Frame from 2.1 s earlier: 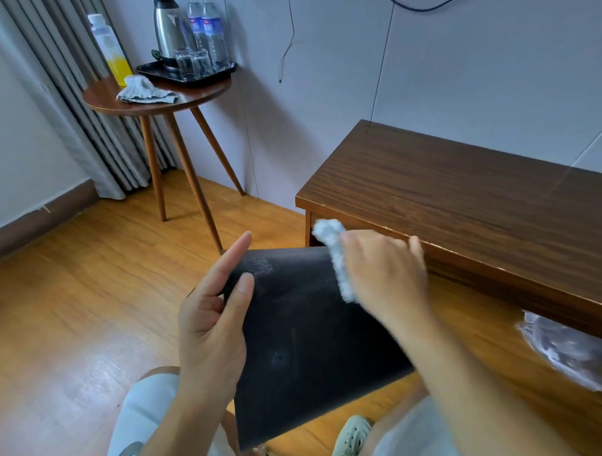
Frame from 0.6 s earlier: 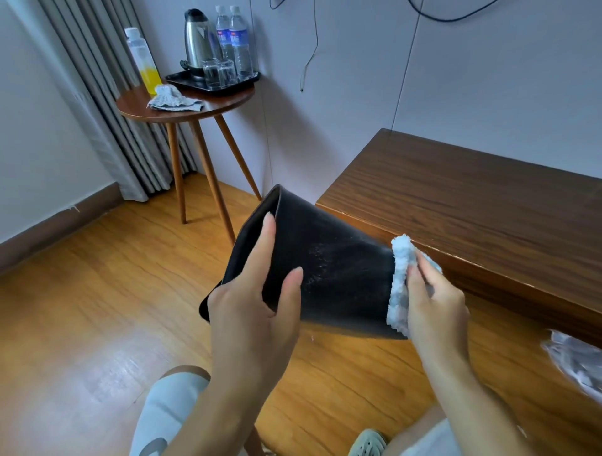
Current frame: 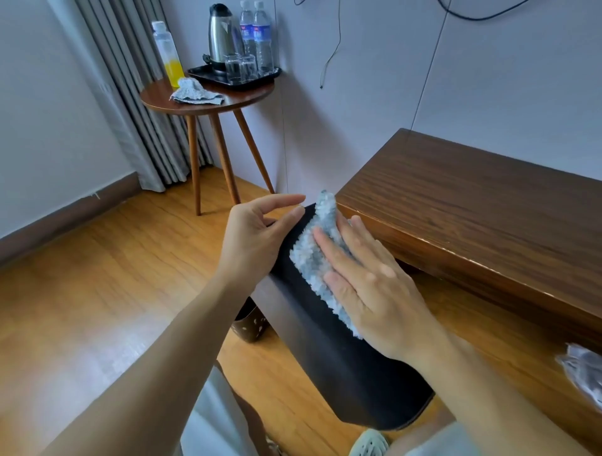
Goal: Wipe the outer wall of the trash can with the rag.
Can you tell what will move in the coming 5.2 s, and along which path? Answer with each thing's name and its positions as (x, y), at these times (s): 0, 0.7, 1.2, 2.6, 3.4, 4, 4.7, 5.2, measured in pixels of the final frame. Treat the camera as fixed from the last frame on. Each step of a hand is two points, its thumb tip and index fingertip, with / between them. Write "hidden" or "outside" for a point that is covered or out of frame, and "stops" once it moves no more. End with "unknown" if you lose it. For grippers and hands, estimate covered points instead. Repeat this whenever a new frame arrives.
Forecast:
plain black trash can: (334, 338) (312, 300) (326, 346) (320, 308) (322, 332) (328, 327) (353, 310) (349, 300)
blue and white striped rag: (322, 259) (306, 332) (333, 205) (297, 401) (326, 231) (333, 190) (317, 165) (300, 274)
left hand: (296, 209)/(301, 199) (279, 186)/(283, 169) (303, 206)/(309, 186) (307, 208)/(315, 180) (300, 211)/(306, 181) (312, 264)/(270, 211) (328, 364)/(291, 290) (316, 357)/(310, 307)
right hand: (330, 268)/(319, 223) (322, 347)/(289, 304) (352, 206)/(339, 167) (308, 394)/(275, 352) (351, 224)/(340, 192) (345, 184)/(343, 196) (334, 158)/(329, 159) (329, 279)/(316, 246)

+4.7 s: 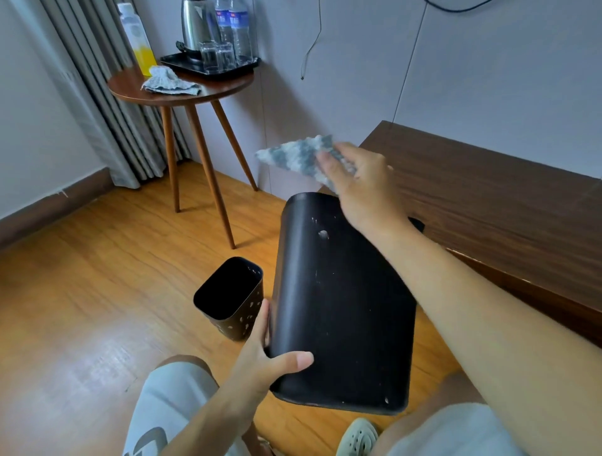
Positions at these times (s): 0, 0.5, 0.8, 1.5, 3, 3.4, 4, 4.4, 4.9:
plain black trash can: (343, 306) (338, 296) (337, 293) (344, 310) (337, 295) (339, 302) (337, 294) (324, 291) (325, 292)
blue and white striped rag: (303, 158) (289, 271) (274, 278) (361, 182) (307, 328) (324, 253) (374, 235) (317, 347) (293, 341)
left hand: (320, 363)/(279, 288) (307, 356)/(299, 304) (309, 349)/(297, 298) (298, 334)/(236, 253) (265, 251)/(288, 270) (270, 253)/(293, 274) (265, 252)/(287, 272) (264, 263)/(260, 235) (264, 270)/(259, 238)
right hand: (320, 150)/(315, 151) (319, 276)/(304, 242) (293, 289)/(275, 254) (362, 174)/(376, 206) (327, 328)/(298, 320) (347, 275)/(328, 246) (402, 241)/(383, 218) (351, 330)/(323, 314) (320, 351)/(296, 336)

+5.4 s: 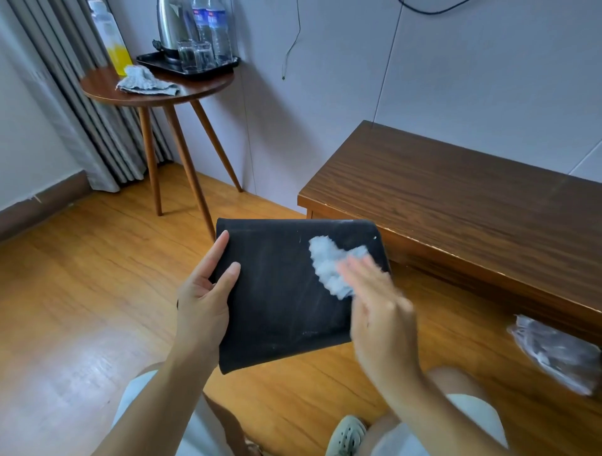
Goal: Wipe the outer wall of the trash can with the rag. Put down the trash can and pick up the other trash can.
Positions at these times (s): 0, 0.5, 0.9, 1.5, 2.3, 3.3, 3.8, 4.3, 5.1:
plain black trash can: (296, 287) (297, 287) (308, 277) (294, 286) (303, 281) (270, 277) (291, 293) (304, 311) (305, 318)
blue and white striped rag: (335, 265) (375, 276) (417, 264) (360, 247) (424, 300) (377, 305) (360, 307) (329, 308) (331, 323)
left hand: (233, 261)/(223, 230) (229, 267)/(226, 236) (256, 291)/(258, 267) (254, 273)/(266, 292) (240, 296)/(213, 334) (251, 305)/(251, 310) (276, 337)/(321, 317) (286, 364)/(295, 360) (297, 347)/(314, 333)
right hand: (358, 279)/(344, 261) (394, 276)/(385, 247) (425, 254)/(413, 242) (373, 272)/(366, 242) (438, 273)/(418, 264) unknown

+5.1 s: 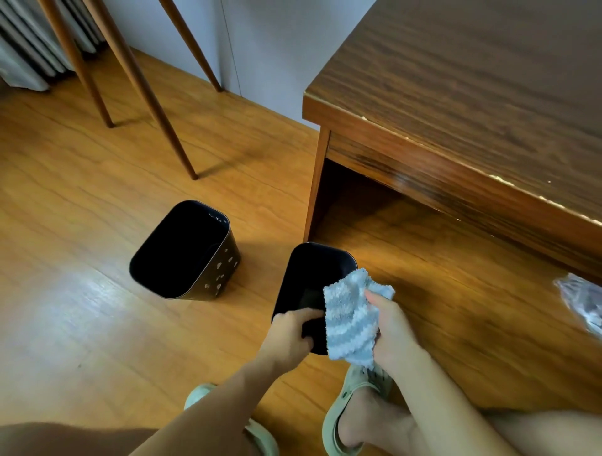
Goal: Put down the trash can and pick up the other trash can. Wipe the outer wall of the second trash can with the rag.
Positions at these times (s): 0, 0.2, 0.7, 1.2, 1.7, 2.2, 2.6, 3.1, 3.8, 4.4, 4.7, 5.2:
black trash can with white smears: (186, 252) (186, 252) (186, 252) (186, 252) (186, 252) (186, 252) (186, 247) (197, 253) (242, 278) (222, 275) (242, 269) (226, 275)
blue and white striped rag: (354, 317) (334, 305) (311, 303) (263, 326) (250, 325) (278, 305) (288, 309) (284, 291) (319, 202) (288, 203) (209, 244) (224, 222)
left hand: (300, 338)/(324, 316) (325, 305)/(344, 301) (286, 327)/(273, 327) (258, 308)/(258, 318) (214, 263)/(218, 275) (211, 279)/(197, 246) (216, 268)/(212, 273) (178, 239)/(185, 254) (166, 256)/(185, 264) (152, 254)/(184, 266) (158, 250)/(195, 260) (153, 245)/(204, 287)
right hand: (361, 288)/(350, 294) (344, 286)/(347, 285) (327, 266)/(321, 270) (293, 259)/(295, 220) (252, 313)/(281, 320) (283, 298)/(305, 301) (287, 303)/(303, 311) (281, 280)/(296, 290) (328, 179)/(322, 176) (259, 226)/(280, 185) (180, 308)/(181, 248) (203, 270)/(201, 216)

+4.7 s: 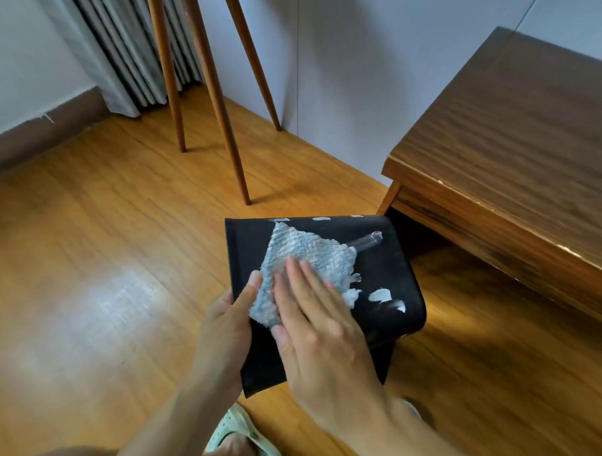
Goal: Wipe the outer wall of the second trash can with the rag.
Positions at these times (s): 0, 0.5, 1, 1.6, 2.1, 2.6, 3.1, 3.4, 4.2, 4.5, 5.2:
black trash can with white smears: (320, 296) (312, 300) (314, 307) (326, 305) (326, 298) (304, 284) (295, 284) (304, 286) (299, 286) (292, 287) (321, 291)
blue and white striped rag: (303, 271) (319, 255) (299, 264) (308, 276) (313, 252) (371, 239) (377, 243) (290, 293) (305, 290) (367, 251) (319, 259)
left hand: (263, 270)/(285, 283) (268, 267)/(298, 307) (270, 270)/(301, 322) (266, 260)/(292, 318) (244, 253)/(281, 300) (255, 256)/(271, 276) (249, 256)/(260, 268) (251, 258)/(264, 271) (249, 255)/(263, 267) (257, 257)/(270, 264) (272, 267)/(292, 284)
right hand: (276, 322)/(278, 271) (300, 293)/(299, 247) (279, 314)/(273, 270) (293, 326)/(282, 279) (310, 293)/(300, 252) (362, 258)/(356, 231) (366, 258)/(362, 230) (280, 340)/(272, 292) (294, 330)/(291, 287) (356, 271)/(356, 240) (312, 303)/(297, 260)

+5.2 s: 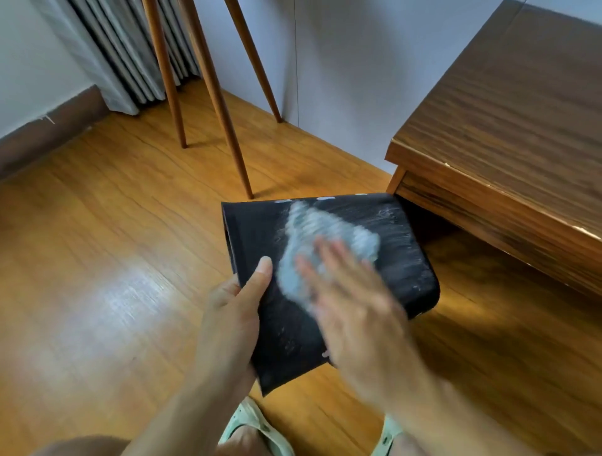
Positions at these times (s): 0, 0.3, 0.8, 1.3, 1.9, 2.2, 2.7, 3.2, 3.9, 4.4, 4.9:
black trash can with white smears: (325, 282) (336, 289) (340, 296) (355, 297) (343, 295) (338, 281) (307, 301) (317, 280) (297, 272) (291, 279) (283, 266)
blue and white striped rag: (322, 249) (321, 236) (316, 232) (319, 232) (378, 225) (416, 226) (386, 243) (304, 251) (378, 230) (342, 236) (331, 238)
left hand: (274, 258)/(294, 275) (296, 270)/(305, 296) (317, 286)/(316, 318) (313, 288)/(311, 308) (320, 297)/(294, 333) (306, 283)/(317, 278) (224, 227)/(267, 240) (265, 269)/(299, 266) (319, 300)/(316, 329) (315, 297)/(325, 319) (290, 285)/(317, 289)
right hand: (316, 294)/(299, 251) (309, 284)/(297, 237) (316, 267)/(300, 224) (317, 268)/(304, 226) (394, 231)/(369, 218) (429, 218)/(415, 201) (386, 242)/(384, 219) (308, 288)/(281, 246) (386, 238)/(378, 207) (339, 259)/(322, 217) (329, 271)/(314, 228)

